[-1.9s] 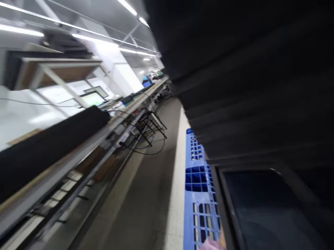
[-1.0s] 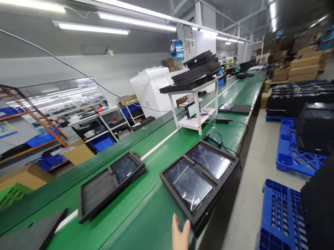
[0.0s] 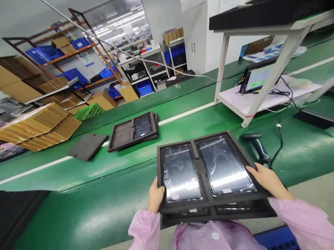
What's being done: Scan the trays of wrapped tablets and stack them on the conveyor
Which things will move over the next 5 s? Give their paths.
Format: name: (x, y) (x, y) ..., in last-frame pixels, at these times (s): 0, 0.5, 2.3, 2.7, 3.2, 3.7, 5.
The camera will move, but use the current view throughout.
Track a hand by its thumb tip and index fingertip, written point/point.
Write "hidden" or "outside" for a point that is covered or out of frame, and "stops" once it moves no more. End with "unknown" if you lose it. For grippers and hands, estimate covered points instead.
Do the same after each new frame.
black foam tray with two wrapped tablets: (202, 171) (199, 165) (193, 147) (195, 148) (196, 151) (194, 152) (189, 148)
second black foam tray with two wrapped tablets: (204, 182) (201, 177) (208, 177) stops
handheld barcode scanner: (258, 146) (258, 146) (264, 175) (251, 172) (211, 195) (211, 199) (256, 190)
left hand: (161, 190)/(163, 176) (166, 186)/(165, 185) (172, 176)/(172, 175) (172, 175)/(172, 175) (173, 178)/(174, 174) (175, 178)/(175, 173) (172, 177)/(171, 172)
right hand: (247, 167)/(248, 170) (240, 166)/(241, 162) (252, 171)/(249, 167) (241, 170)/(235, 161) (201, 194)/(199, 187) (198, 200)/(196, 189) (250, 194)/(247, 184)

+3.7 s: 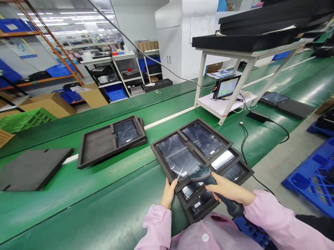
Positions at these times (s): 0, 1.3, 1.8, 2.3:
black foam tray with two wrapped tablets: (190, 149) (182, 148) (185, 145) (181, 140)
handheld barcode scanner: (215, 187) (245, 169) (257, 189) (248, 192)
left hand: (177, 179)/(173, 175) (172, 179)/(167, 176) (172, 176)/(170, 175) (177, 168)/(176, 169)
right hand: (208, 189)/(203, 181) (243, 172)/(238, 166) (257, 193)/(251, 186) (247, 200)/(243, 190)

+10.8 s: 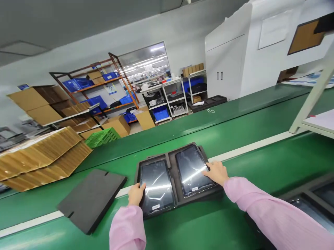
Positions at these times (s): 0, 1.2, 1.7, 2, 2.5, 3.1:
black foam tray with a tablet in its right slot: (175, 177) (291, 182) outside outside outside outside
wrapped tablet: (157, 186) (247, 220) outside (328, 249) (323, 249) outside
left hand: (144, 183)/(143, 187) (248, 235)/(229, 243) outside (290, 236)/(287, 242) outside/(267, 242) outside
right hand: (202, 172)/(203, 167) outside outside outside unknown

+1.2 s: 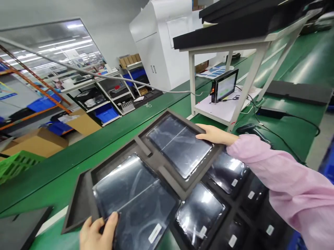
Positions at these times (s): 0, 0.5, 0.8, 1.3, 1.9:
black foam tray with a tablet in its right slot: (156, 167) (201, 177) (203, 172) (202, 172) (209, 172)
wrapped tablet: (135, 203) (185, 205) (183, 191) (183, 192) (193, 193)
left hand: (123, 216)/(121, 226) (167, 206)/(169, 215) (163, 196)/(163, 200) (172, 207)/(156, 206) (186, 231)/(171, 210)
right hand: (197, 137)/(190, 128) (228, 147)/(220, 139) (230, 148)/(221, 140) unknown

